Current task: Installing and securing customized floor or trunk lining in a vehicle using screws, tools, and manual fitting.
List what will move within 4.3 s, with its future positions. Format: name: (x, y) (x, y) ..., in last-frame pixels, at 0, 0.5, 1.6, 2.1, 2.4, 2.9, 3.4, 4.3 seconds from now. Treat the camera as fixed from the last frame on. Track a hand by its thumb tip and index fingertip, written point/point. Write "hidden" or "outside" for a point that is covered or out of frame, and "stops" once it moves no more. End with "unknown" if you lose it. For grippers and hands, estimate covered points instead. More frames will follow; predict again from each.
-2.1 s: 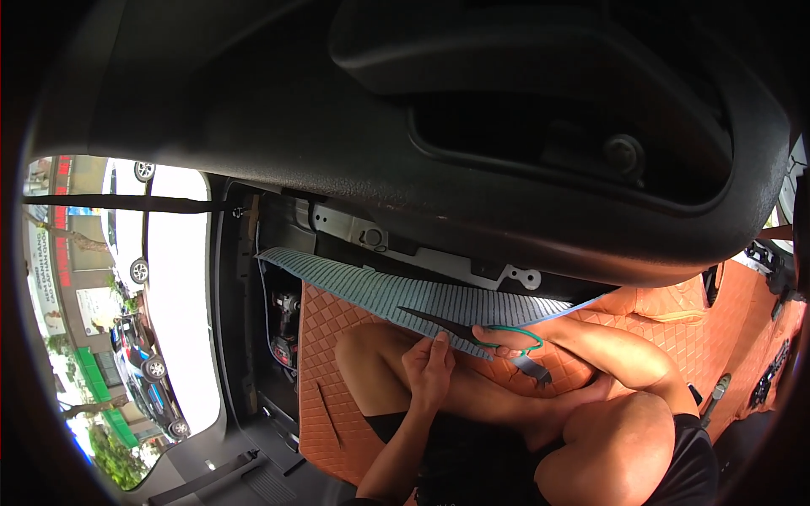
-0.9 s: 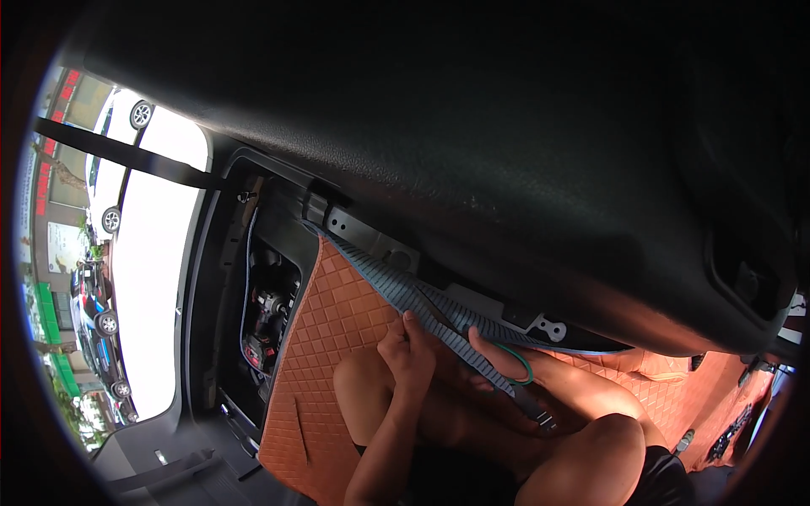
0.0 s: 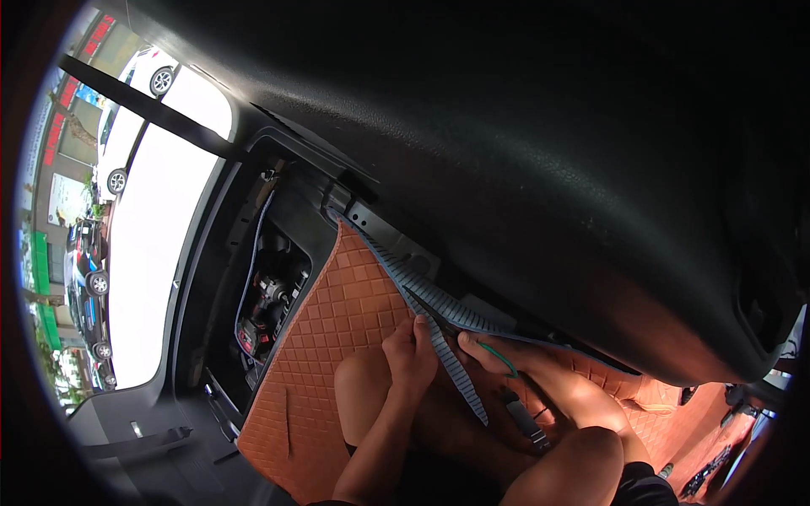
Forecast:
green-handled scissors: (458, 333) (454, 322) (487, 335) (585, 407) (624, 456) (594, 466) hidden hidden
orange quilted trunk mat: (362, 316) (361, 312) (397, 312) (477, 351) (531, 370) (533, 371) (486, 351) (481, 353)
gray ribbed strip of mat: (449, 361) (449, 359) (360, 349) (364, 339) stops
left hand: (420, 314)/(430, 329) (418, 306)/(434, 320) (356, 314)/(331, 295) (471, 294)/(441, 253) (513, 347)/(522, 333) (514, 333)/(523, 312) (425, 297)/(432, 274) (463, 310)/(469, 284)
right hand: (457, 340)/(445, 339) (450, 321)/(447, 339) (483, 341)/(492, 367) (578, 431)/(594, 419) (615, 469)/(614, 474) (566, 493)/(576, 494) (560, 379)/(575, 356) (527, 355)/(536, 326)

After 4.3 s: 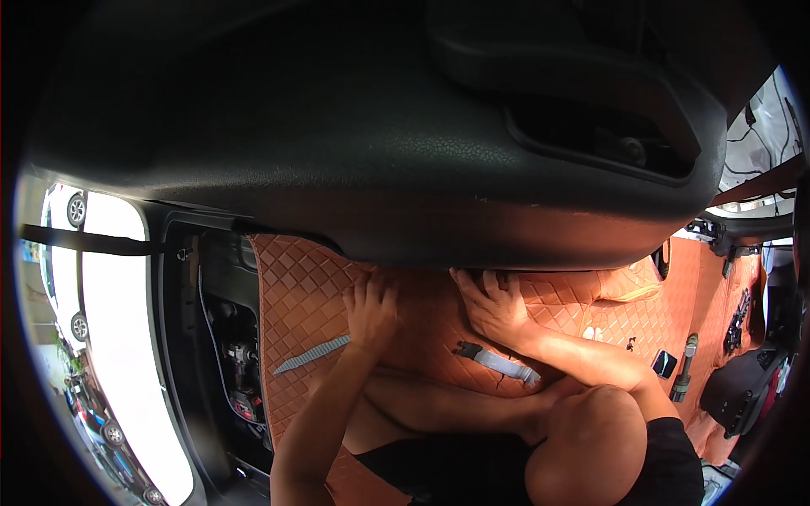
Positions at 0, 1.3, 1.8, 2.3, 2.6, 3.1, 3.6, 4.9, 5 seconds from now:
orange quilted trunk mat: (424, 323) (453, 328) (421, 318) (414, 325) (413, 367) (433, 360) (452, 351) (392, 360) (388, 362)
metal trim pry tool: (497, 362) (497, 362) (497, 362) (497, 362) (497, 362) (501, 361) (504, 361) (483, 331) (483, 319)
left hand: (389, 293)/(380, 268) (446, 290)/(436, 268) (380, 268)/(344, 249) (352, 288)/(345, 271) (364, 397)/(352, 391) (447, 272)/(435, 274) (441, 272)/(443, 272) (435, 292)/(431, 284) (433, 291)/(429, 283)
right hand: (468, 306)/(460, 276) (483, 297)/(472, 270) (496, 307)/(477, 283) (497, 329)/(484, 303) (453, 354)/(461, 336) (444, 354)/(450, 340) (478, 331)/(477, 319) (482, 326)/(487, 349) (474, 316)/(478, 336)

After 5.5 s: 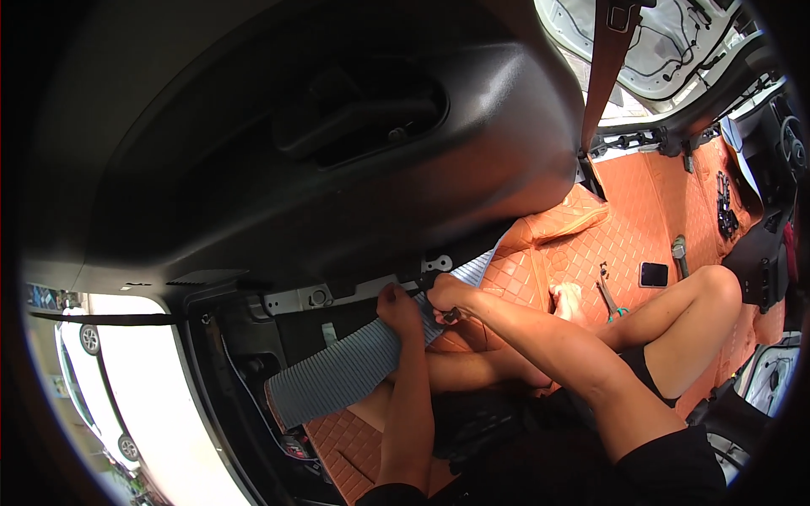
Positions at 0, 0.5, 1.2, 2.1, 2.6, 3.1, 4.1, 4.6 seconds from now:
orange quilted trunk mat: (373, 352) (413, 327) (421, 325) (420, 324) (420, 326) (427, 320) (429, 319) (422, 328)
metal trim pry tool: (438, 292) (438, 302) (446, 305) (443, 283) (449, 284) stops
left hand: (394, 288)/(391, 284) (392, 286)/(391, 283) (387, 273)/(386, 272) (396, 285)/(394, 285) (370, 279)/(378, 284) (381, 290)/(382, 277) (377, 274)/(385, 268) (373, 284)/(388, 277)
right hand: (427, 291)/(434, 308) (426, 291)/(437, 307) (428, 296)/(439, 314) (430, 287)/(441, 297) stops

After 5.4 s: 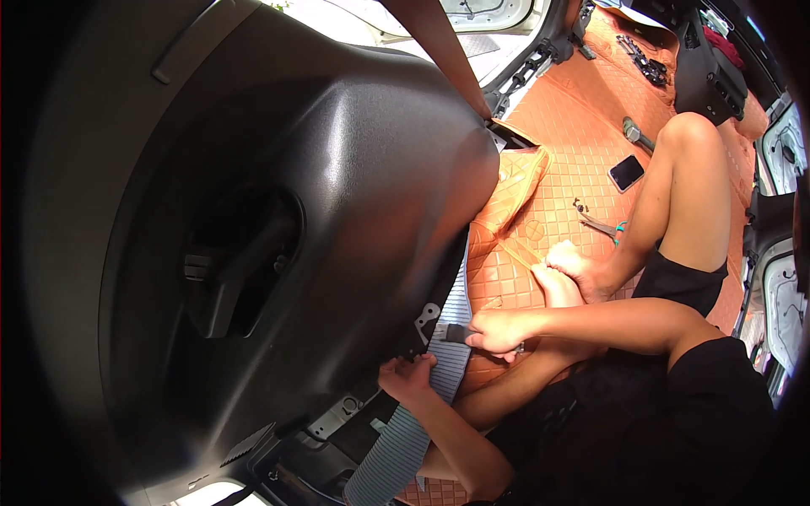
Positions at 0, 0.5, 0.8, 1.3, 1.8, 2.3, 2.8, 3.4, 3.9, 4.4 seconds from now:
orange quilted trunk mat: (447, 364) (447, 364) (440, 365) (443, 376) (437, 378) (441, 378) (430, 392) (411, 412) (407, 413) (438, 386)
metal trim pry tool: (463, 334) (495, 334) (503, 345) (503, 345) (503, 345) (503, 345) (503, 345) (503, 345) (503, 345) (448, 353)
left hand: (390, 362)/(392, 354) (391, 357)/(385, 349) (390, 357)/(387, 349) (398, 361)/(403, 358) (417, 363)/(409, 375) (401, 355)/(390, 365) (388, 395)/(375, 406) (376, 394)/(359, 400) stops
right hand: (472, 337)/(493, 346) (508, 339)/(511, 332) (458, 342)/(450, 334) (450, 349)/(448, 343) (434, 346)/(433, 334) (429, 339)/(430, 320) (423, 337)/(415, 320) (405, 401)/(394, 390) (398, 395)/(389, 381) (472, 362)/(469, 347)

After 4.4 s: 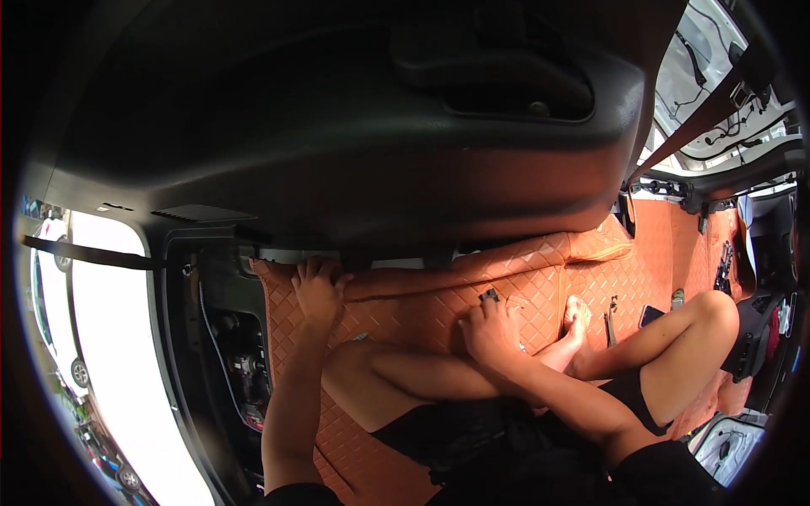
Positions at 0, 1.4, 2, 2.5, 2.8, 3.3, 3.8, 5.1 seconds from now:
orange quilted trunk mat: (405, 319) (389, 316) (405, 320) (398, 326) (397, 324) (406, 325) (426, 320) (425, 329)
metal trim pry tool: (491, 304) (447, 284) (451, 290) (455, 291) (460, 286) (457, 277) (477, 326) (477, 326)
left hand: (349, 277)/(336, 268) (347, 277)/(338, 270) (403, 279)/(399, 270) (424, 257)/(419, 270) (423, 260)/(408, 273) (419, 263)/(418, 273) (424, 268)/(418, 274) (425, 268)/(425, 274)
right hand: (460, 327)/(470, 314) (434, 285)/(435, 297) (433, 297)/(435, 306) (433, 296)/(435, 305) (438, 296)/(436, 312) (437, 285)/(435, 299) (465, 307)/(465, 282) (444, 265)/(444, 273)

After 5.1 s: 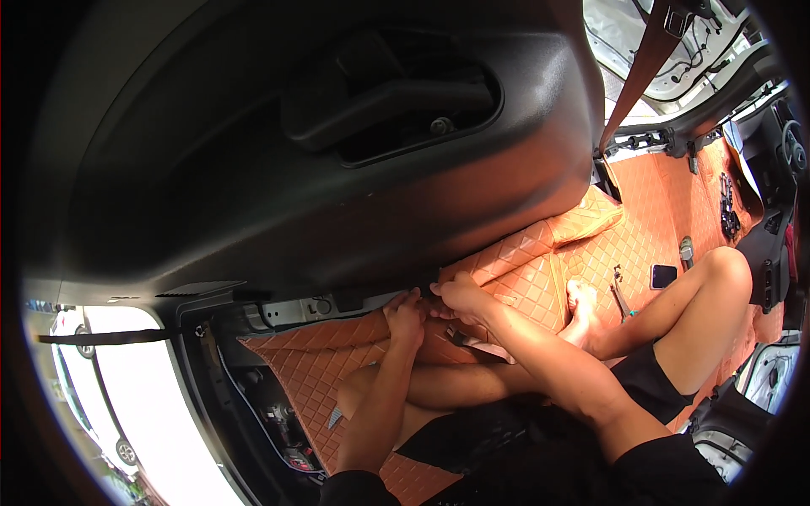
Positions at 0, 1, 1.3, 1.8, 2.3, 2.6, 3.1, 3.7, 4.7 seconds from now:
orange quilted trunk mat: (433, 345) (399, 340) (402, 341) (405, 342) (406, 338) (390, 340) (387, 340) (414, 333) (371, 352)
metal trim pry tool: (475, 344) (454, 329) (455, 329) (453, 327) (453, 329) (450, 329) (452, 331) (482, 344) hidden
left hand: (415, 288)/(417, 295) (360, 321)/(334, 309) (356, 313)/(328, 301) (356, 303)/(329, 302) (347, 289)/(325, 293) (334, 295)/(321, 300) (336, 301)/(328, 309) (340, 311)/(336, 320) (331, 299)/(328, 291)
right hand: (432, 281)/(435, 289) (423, 282)/(433, 293) (422, 283)/(432, 296) (421, 286)/(433, 300) (420, 289)/(430, 304) (421, 290)/(431, 304) (424, 286)/(434, 297) (369, 341)/(363, 320) (372, 328)/(360, 312)

